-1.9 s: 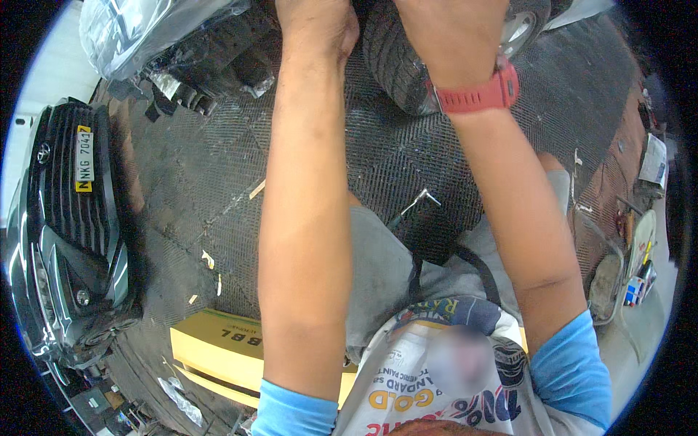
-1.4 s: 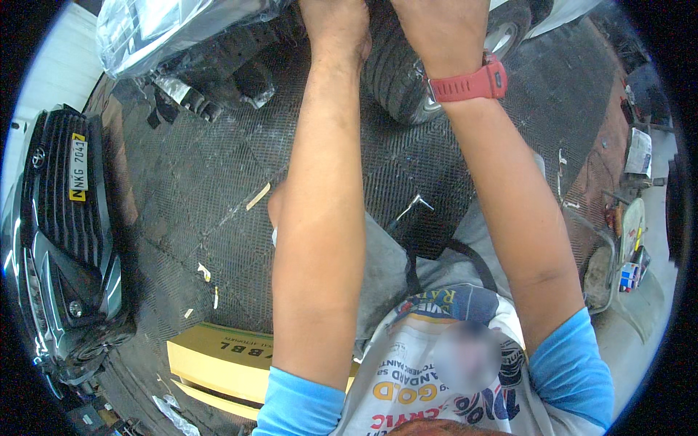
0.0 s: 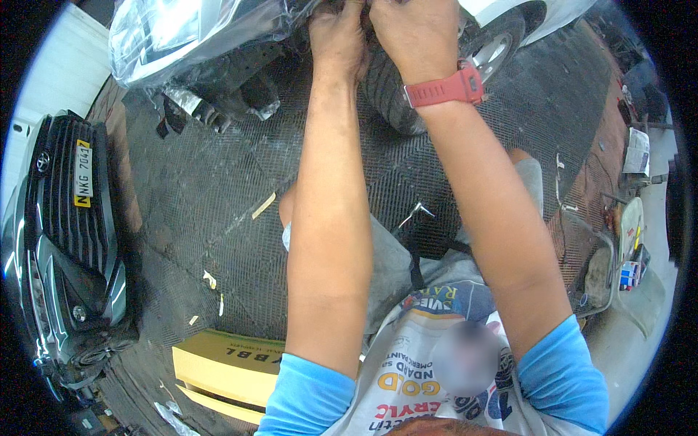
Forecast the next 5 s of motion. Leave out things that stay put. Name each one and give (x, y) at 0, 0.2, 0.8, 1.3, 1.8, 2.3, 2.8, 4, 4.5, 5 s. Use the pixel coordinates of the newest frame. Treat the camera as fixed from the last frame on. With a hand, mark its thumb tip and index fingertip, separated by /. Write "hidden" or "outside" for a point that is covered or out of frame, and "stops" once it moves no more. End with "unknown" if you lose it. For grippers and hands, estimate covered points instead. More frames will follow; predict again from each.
rusty body hammer with dark handle: hidden hidden hidden hidden hidden hidden hidden hidden (566, 112) (420, 55)
left hand: outside outside outside outside outside outside (295, 156)/(302, 158) (304, 322)/(288, 326) (341, 22)/(349, 32) outside/(367, 15)
right hand: outside outside outside outside outside outside/(376, 2) (473, 160)/(481, 139) (478, 205)/(486, 208) (552, 117)/(553, 102) (392, 73)/(393, 67)

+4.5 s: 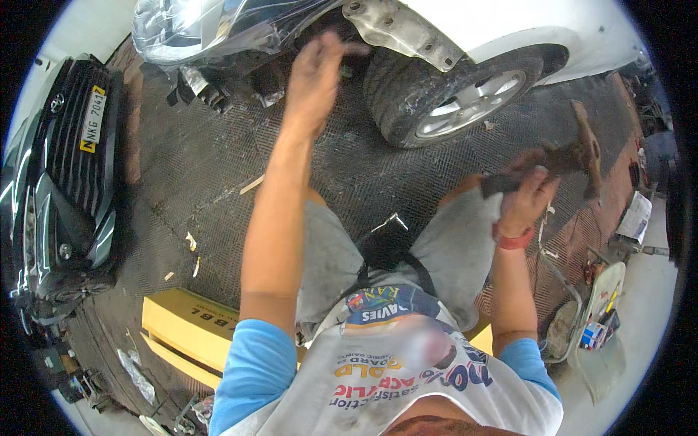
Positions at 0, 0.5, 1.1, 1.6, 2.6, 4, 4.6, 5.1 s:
rusty body hammer with dark handle: (556, 163) (398, 84) (420, 105) (422, 111) (428, 100) (427, 61) (433, 21) (428, 84)
left hand: (334, 40)/(348, 47) (348, 11)/(366, 33) (350, 10)/(364, 32) (353, 7)/(365, 30) (344, 14)/(362, 27) (366, 4)/outside (367, 5)/(376, 30) (363, 6)/(367, 38)
right hand: (535, 166)/(542, 151) (369, 97)/(376, 89) (382, 106)/(385, 98) (379, 102)/(383, 94) (396, 117)/(418, 90) (466, 78)/(471, 41) (484, 44)/(485, 10) (476, 86)/(466, 47)

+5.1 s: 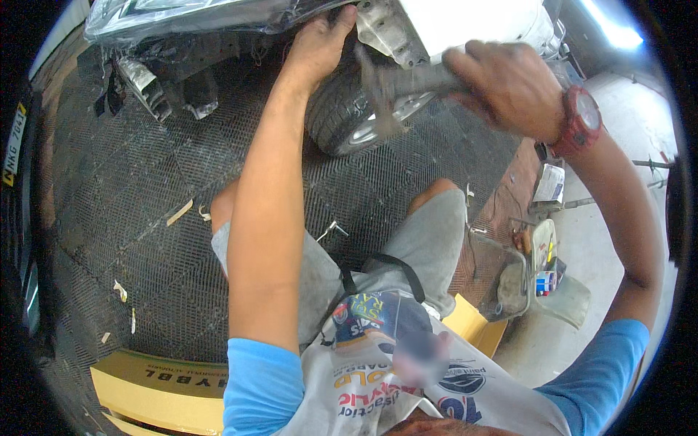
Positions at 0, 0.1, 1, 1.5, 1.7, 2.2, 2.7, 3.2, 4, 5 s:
rusty body hammer with dark handle: (420, 80) (436, 75) (438, 31) (426, 48) (421, 80) (432, 32) (425, 116) (438, 229) hidden hidden
small metal bolt: hidden hidden hidden hidden hidden hidden hidden hidden (376, 161) (382, 37)
left hand: (350, 11)/(337, 41) (355, 11)/(343, 42) (351, 13)/(348, 31) (350, 9)/(344, 32) (349, 7)/(342, 33) (348, 10)/(344, 32) (346, 10)/(336, 35) (332, 7)/(326, 16) (369, 135)/(360, 144) (352, 8)/outside
right hand: (460, 82)/(458, 53) (468, 59)/(465, 33) (469, 46)/(465, 25) (461, 66)/(461, 41) (461, 71)/(456, 47) (459, 55)/(462, 29) (453, 137)/(465, 103) (429, 230)/(438, 238) (379, 170)/(380, 158) (383, 38)/(389, 35)

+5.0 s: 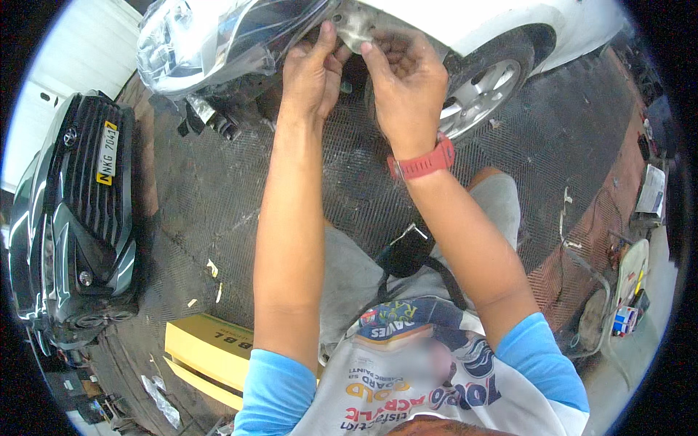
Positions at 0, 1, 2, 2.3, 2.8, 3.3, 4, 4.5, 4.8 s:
small metal bolt: (368, 44) (338, 19) (333, 19) (338, 18) (335, 21) hidden hidden hidden hidden
left hand: (329, 25)/(332, 10) (335, 23)/(332, 9) (341, 26)/(334, 12) (342, 28)/(333, 13) (343, 28)/(336, 16) (344, 30)/(339, 17) (345, 26)/(338, 13) (336, 22)/(336, 15) (331, 15)/(332, 6)
right hand: (368, 45)/(376, 38) (350, 23)/(357, 16) (347, 21)/(365, 23) (351, 21)/(365, 23) (351, 22)/(363, 22) (354, 21)/(373, 26) (355, 23)/(370, 13) (342, 23)/(359, 17) (348, 15)/(356, 14)

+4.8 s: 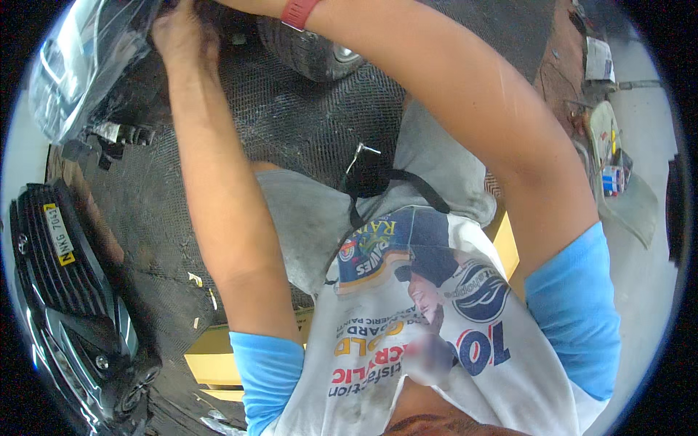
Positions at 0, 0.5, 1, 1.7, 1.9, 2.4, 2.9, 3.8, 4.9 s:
ratchet wrench with teal grip: (351, 165) (346, 177) (343, 185) (334, 147) (321, 26) outside hidden (155, 48) (171, 3)
left hand: outside (143, 13)/(156, 12) outside outside outside outside outside outside outside/(262, 4)
right hand: outside (263, 57)/(285, 56) (334, 163)/(357, 148) (326, 100)/(327, 98) (329, 13)/(318, 9) outside outside outside outside

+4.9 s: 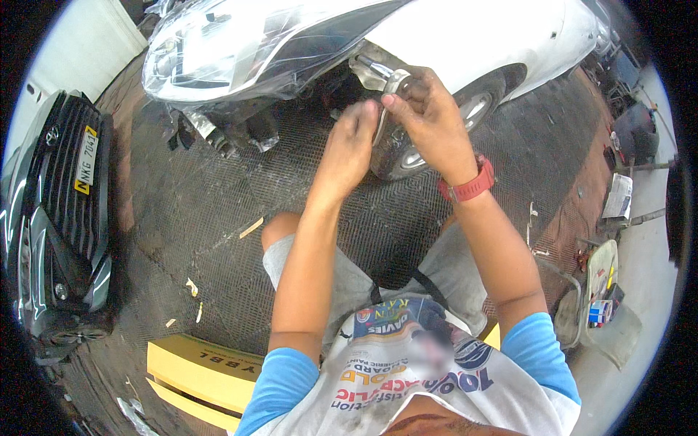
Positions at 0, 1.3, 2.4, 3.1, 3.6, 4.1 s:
ratchet wrench with teal grip: (382, 122) (403, 87) (375, 125) (381, 122) (372, 129) (413, 82)
left hand: (371, 99)/(385, 114) (379, 56)/(388, 60) (372, 58)/(383, 62) (367, 62)/(377, 63) (372, 60)/(382, 66) (373, 59)/(380, 63)
right hand: (386, 98)/(403, 76) (410, 98)/(401, 63) (378, 103)/(401, 70) (383, 111)/(404, 74) (383, 105)/(389, 85) (398, 98)/(407, 70)

